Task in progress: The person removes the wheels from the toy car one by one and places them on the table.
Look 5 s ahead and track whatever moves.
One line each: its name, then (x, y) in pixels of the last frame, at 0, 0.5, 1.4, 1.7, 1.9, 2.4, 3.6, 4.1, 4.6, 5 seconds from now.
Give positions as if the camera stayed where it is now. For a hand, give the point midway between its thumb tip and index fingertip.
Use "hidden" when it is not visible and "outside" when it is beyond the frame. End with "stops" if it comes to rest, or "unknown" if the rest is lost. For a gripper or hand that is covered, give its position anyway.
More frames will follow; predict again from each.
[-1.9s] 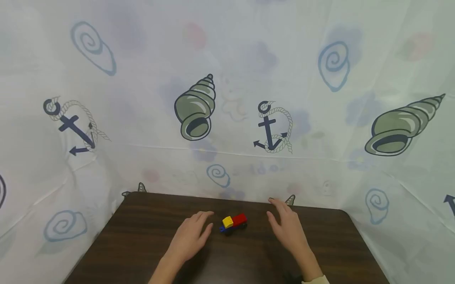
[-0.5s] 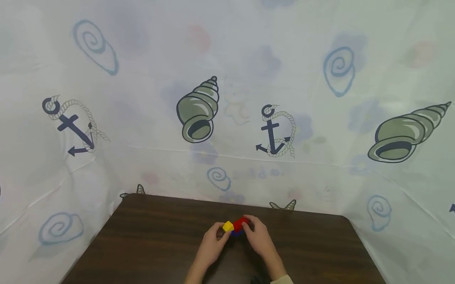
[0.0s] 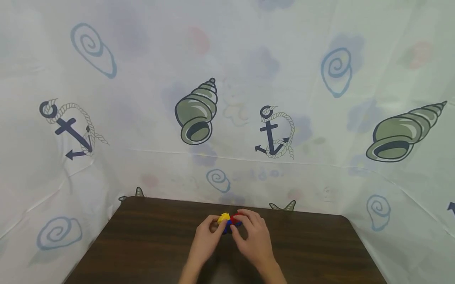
blue, red and yellow toy car: (229, 222) (227, 222) (229, 230) (225, 229) (222, 229) (220, 232) (222, 234) (213, 230) (221, 227) (219, 219)
small black toy wheel: hidden hidden hidden hidden hidden hidden hidden hidden (241, 220) (262, 225)
small black toy wheel: hidden hidden hidden hidden hidden hidden (229, 248) (221, 242) (234, 235) (234, 223)
small black toy wheel: hidden hidden hidden hidden hidden hidden hidden hidden (221, 244) (227, 231)
left hand: (220, 218) (218, 217) (221, 213) (216, 212) (212, 212) (213, 212) (217, 219) (211, 213) (215, 215) (211, 209)
right hand: (227, 221) (219, 227) (226, 215) (222, 213) (217, 215) (218, 217) (223, 220) (216, 218) (233, 213) (255, 222)

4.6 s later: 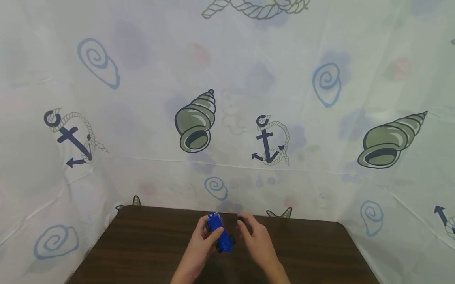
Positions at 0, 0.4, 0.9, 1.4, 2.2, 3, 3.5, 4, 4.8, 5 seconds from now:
blue, red and yellow toy car: (220, 233) (217, 225) (217, 224) (218, 227) (225, 237) (220, 233) (219, 232) (217, 236) (221, 244) (223, 244)
small black toy wheel: (239, 223) (260, 230) (267, 236) (266, 235) stops
small black toy wheel: (232, 241) (232, 228) (232, 227) (233, 232) (238, 244) (232, 241) hidden hidden hidden hidden
small black toy wheel: (219, 249) (225, 236) (224, 237) (223, 241) (226, 254) (218, 250) hidden hidden hidden hidden
left hand: (213, 220) (210, 214) (210, 217) (212, 219) (218, 224) (213, 221) (215, 222) (209, 224) (215, 230) (215, 231)
right hand: (231, 219) (252, 228) (259, 236) (258, 236) (259, 223) (237, 233) (225, 241) (218, 243) (224, 250) (224, 251)

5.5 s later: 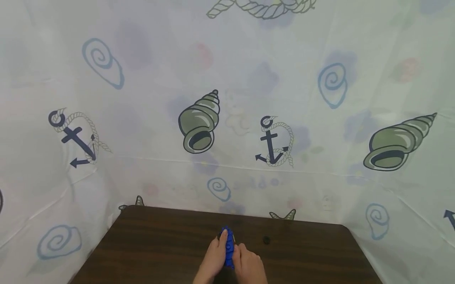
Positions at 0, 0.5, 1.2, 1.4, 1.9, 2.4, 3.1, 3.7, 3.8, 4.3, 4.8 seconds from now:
blue, red and yellow toy car: (230, 247) (231, 246) (229, 226) (231, 224) (234, 225) (236, 227) (238, 229) (238, 230) (239, 232) (237, 239) (239, 247)
small black toy wheel: hidden hidden hidden (222, 239) (224, 238) (227, 239) (228, 241) (233, 236) (235, 236) (238, 235) (242, 234)
small black toy wheel: hidden hidden (229, 220) (234, 219) (240, 220) (245, 221) (248, 225) (251, 228) (252, 230) hidden hidden
left hand: (223, 238) (226, 238) (222, 231) (224, 230) (225, 230) (227, 231) (229, 234) (228, 234) (230, 234) (236, 241) (235, 232)
right hand: (232, 251) (241, 235) (269, 233) (271, 234) (271, 235) (270, 238) (271, 235) (261, 225) (252, 229) (230, 238) (232, 234)

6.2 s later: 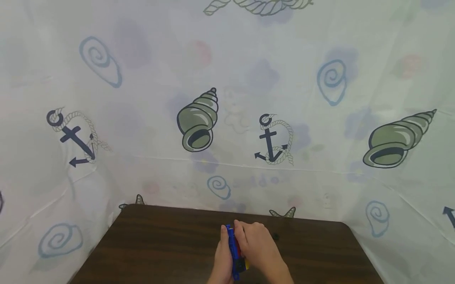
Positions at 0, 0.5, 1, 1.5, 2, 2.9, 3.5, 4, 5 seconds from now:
blue, red and yellow toy car: (235, 252) (232, 246) (239, 245) (235, 250) (236, 250) (234, 245) (221, 232) (229, 240) (229, 234)
small black toy wheel: (241, 265) (242, 258) (250, 256) (240, 261) (242, 261) (243, 253) (233, 238) (239, 249) hidden
left hand: (228, 229) (228, 228) (236, 231) (233, 236) (234, 236) (230, 231) (222, 227) (229, 235) (227, 234)
right hand: (232, 232) (233, 225) (257, 221) (277, 220) (279, 227) (277, 231) (274, 226) (240, 233) (232, 245)

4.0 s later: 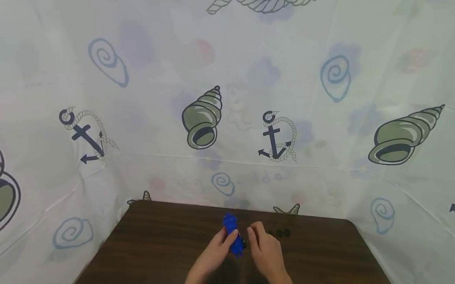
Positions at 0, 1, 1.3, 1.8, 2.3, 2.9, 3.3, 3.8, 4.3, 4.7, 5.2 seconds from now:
blue, red and yellow toy car: (233, 235) (233, 230) (232, 233) (234, 236) (231, 233) (228, 231) (238, 233) (241, 244) (241, 247) (242, 249) (245, 244)
small black toy wheel: (242, 244) hidden hidden hidden (237, 245) (270, 237) (288, 233) (299, 231) stops
right hand: (243, 229) (235, 240) (234, 240) (236, 241) (234, 241) (253, 232) (279, 230) (290, 230) (289, 230) (290, 230) (275, 220)

